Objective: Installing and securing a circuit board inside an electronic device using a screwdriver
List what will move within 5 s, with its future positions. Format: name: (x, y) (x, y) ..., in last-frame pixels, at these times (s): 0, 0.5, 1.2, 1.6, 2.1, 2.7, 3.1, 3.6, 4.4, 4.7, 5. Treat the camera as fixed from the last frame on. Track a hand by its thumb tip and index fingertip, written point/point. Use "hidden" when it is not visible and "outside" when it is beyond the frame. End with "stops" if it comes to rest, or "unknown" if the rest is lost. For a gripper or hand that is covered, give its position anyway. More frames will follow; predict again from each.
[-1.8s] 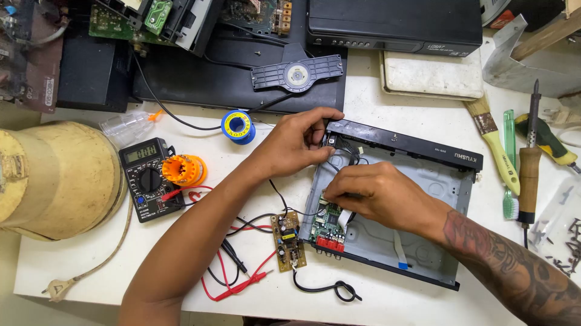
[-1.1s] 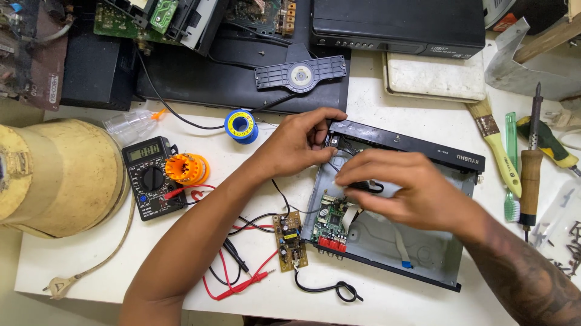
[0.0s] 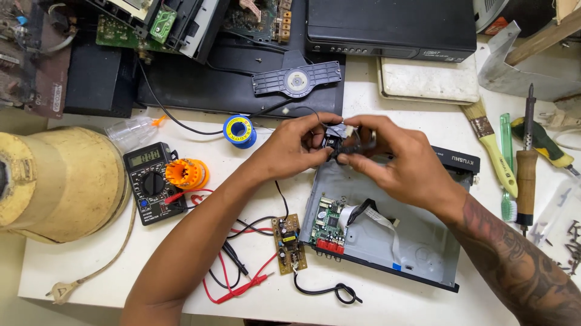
open DVD player chassis: (389, 206) (389, 206) (388, 206) (387, 208) (387, 208) (387, 209) (385, 209) (387, 208) (395, 189) stops
bundle of black wires with connectors: (352, 145) (333, 172) (332, 171) (314, 168) (319, 179) (310, 152) (286, 146) (322, 149) (270, 129) stops
left hand: (328, 151)/(343, 123) (331, 152)/(340, 123) (328, 153)/(341, 122) (319, 147)/(336, 119) (314, 186)/(334, 118) (289, 146)/(261, 175) (326, 178)/(342, 169) (307, 142)/(313, 140) (328, 154)/(312, 138) (328, 153)/(311, 144) (328, 154)/(311, 146)
right hand: (346, 163)/(345, 121) (347, 186)/(336, 142) (349, 174)/(331, 148) (344, 156)/(337, 147) (333, 155)/(335, 145) (330, 154)/(336, 147) (348, 152)/(338, 148) (333, 157)/(331, 118) (401, 142)/(378, 127) (394, 146)/(379, 124) (350, 229)/(339, 207)

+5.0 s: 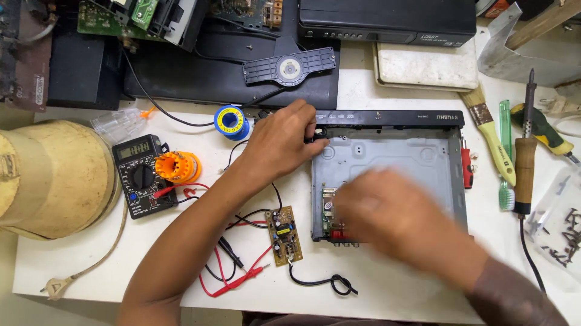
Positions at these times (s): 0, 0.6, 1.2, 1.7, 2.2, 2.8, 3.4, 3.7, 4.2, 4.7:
brown power supply circuit board: (283, 235) (280, 237) (334, 219) (396, 169) (397, 171) (389, 181) (394, 253) (380, 259) (375, 261) (382, 240)
left hand: (324, 144)/(307, 135) (320, 140)/(304, 138) (306, 142)/(304, 140) (304, 139)/(302, 139) (304, 154)/(294, 140) (343, 159)/(356, 101) (320, 151)/(328, 118) (321, 145)/(323, 117) (318, 131)/(326, 119) (316, 128)/(327, 108)
right hand: (346, 220)/(334, 198) (296, 240)/(274, 229) (351, 239)/(330, 209) (412, 185)/(399, 156) (415, 188)/(400, 151) (408, 197)/(411, 159) (414, 260)/(384, 229) (395, 265)/(372, 238) (387, 267)/(365, 241) (401, 251)/(381, 225)

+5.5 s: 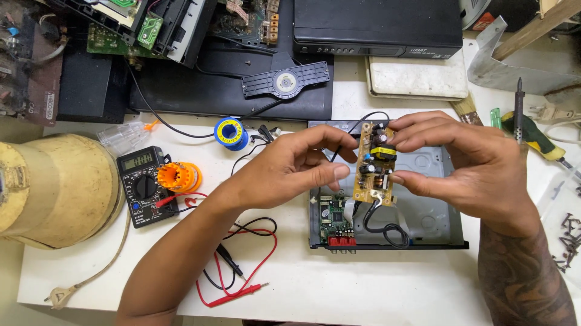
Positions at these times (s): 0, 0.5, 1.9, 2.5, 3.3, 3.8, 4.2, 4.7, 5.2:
brown power supply circuit board: (377, 164) (335, 128) (367, 165) (377, 164) (398, 165) (377, 172) (358, 171) (347, 167) (342, 170)
left hand: (342, 173)/(354, 150) (322, 151)/(320, 138) (347, 184)/(348, 173) (331, 182)/(337, 138) (316, 195)/(337, 137) (328, 209)/(346, 115) (334, 202)/(352, 120) (336, 206)/(348, 128) (325, 204)/(341, 134)
right hand: (391, 180)/(402, 148) (414, 138)/(423, 110) (390, 166)/(372, 119) (391, 157)/(370, 134) (418, 161)/(391, 130) (395, 169)/(372, 137) (375, 166)/(356, 139) (374, 170)/(353, 136) (365, 178)/(347, 176)

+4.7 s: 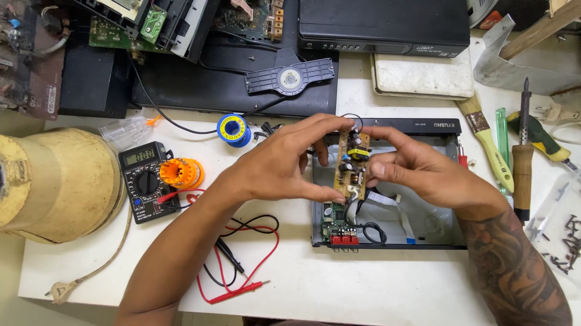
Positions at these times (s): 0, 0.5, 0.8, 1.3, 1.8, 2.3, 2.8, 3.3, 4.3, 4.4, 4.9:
brown power supply circuit board: (352, 166) (347, 168) (344, 170) (343, 172) (345, 181) (302, 164) (290, 166) (287, 185) (278, 192) (279, 190) (280, 187)
left hand: (340, 204)/(354, 125) (328, 202)/(347, 132) (321, 202)/(342, 138) (313, 181)/(338, 139) (328, 214)/(362, 149) (281, 200)/(308, 139) (272, 200)/(299, 145) (264, 222)/(299, 165) (253, 215)/(289, 172) (254, 210)/(289, 172) (263, 195)/(289, 165)
right hand: (379, 169)/(358, 134) (370, 177)/(351, 175) (357, 173)/(353, 189) (357, 173)/(359, 193) (362, 180)/(355, 196) (474, 161)/(477, 157) (482, 140)/(483, 131) (347, 160)/(338, 152) (331, 149)/(333, 141) (334, 149)/(334, 140) (334, 148)/(336, 147)

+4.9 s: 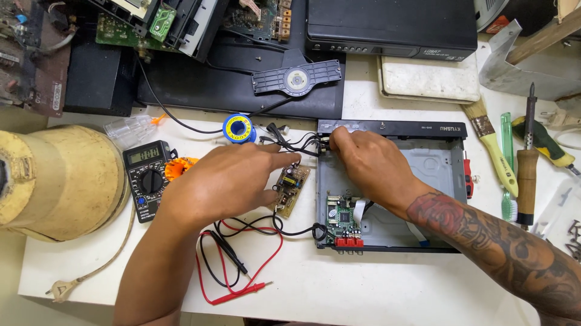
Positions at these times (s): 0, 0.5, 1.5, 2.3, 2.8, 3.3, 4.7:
brown power supply circuit board: (290, 189) (287, 195) (287, 195) (287, 195) (287, 195) (284, 190) (363, 175)
bundle of black wires with connectors: (294, 143) (322, 145) (320, 146) (314, 145) (298, 148) (298, 148) (322, 146)
left hand: (271, 196)/(296, 166) (318, 159)/(331, 133) (323, 156)/(333, 129) (321, 155)/(331, 120) (291, 143)/(307, 114) (278, 142)/(292, 115) (323, 158)/(339, 133)
right hand: (340, 150)/(342, 149) (338, 150)/(344, 144) (341, 158)/(344, 142) (342, 157)/(339, 142) (309, 193)/(308, 187) (292, 189)/(291, 181) (370, 169)/(364, 165)

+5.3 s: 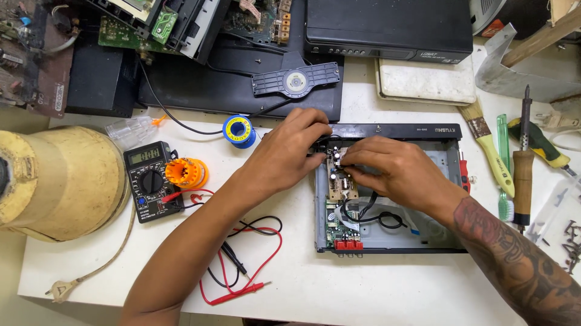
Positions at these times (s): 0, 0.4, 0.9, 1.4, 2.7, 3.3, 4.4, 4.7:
bundle of black wires with connectors: (320, 145) (319, 144) (316, 147) (315, 151) (266, 143) stops
left hand: (320, 158)/(328, 135) (319, 155)/(327, 135) (319, 164)/(327, 135) (318, 184)/(327, 138) (318, 186)/(327, 139) (318, 189)/(328, 140) (326, 193)/(335, 135) (331, 194)/(334, 133)
right hand: (348, 169)/(344, 165) (347, 168)/(341, 163) (345, 168)/(340, 163) (345, 167)/(339, 165) (345, 166)/(341, 162) (345, 166)/(341, 164) (362, 196)/(360, 188) (360, 230)/(356, 223)

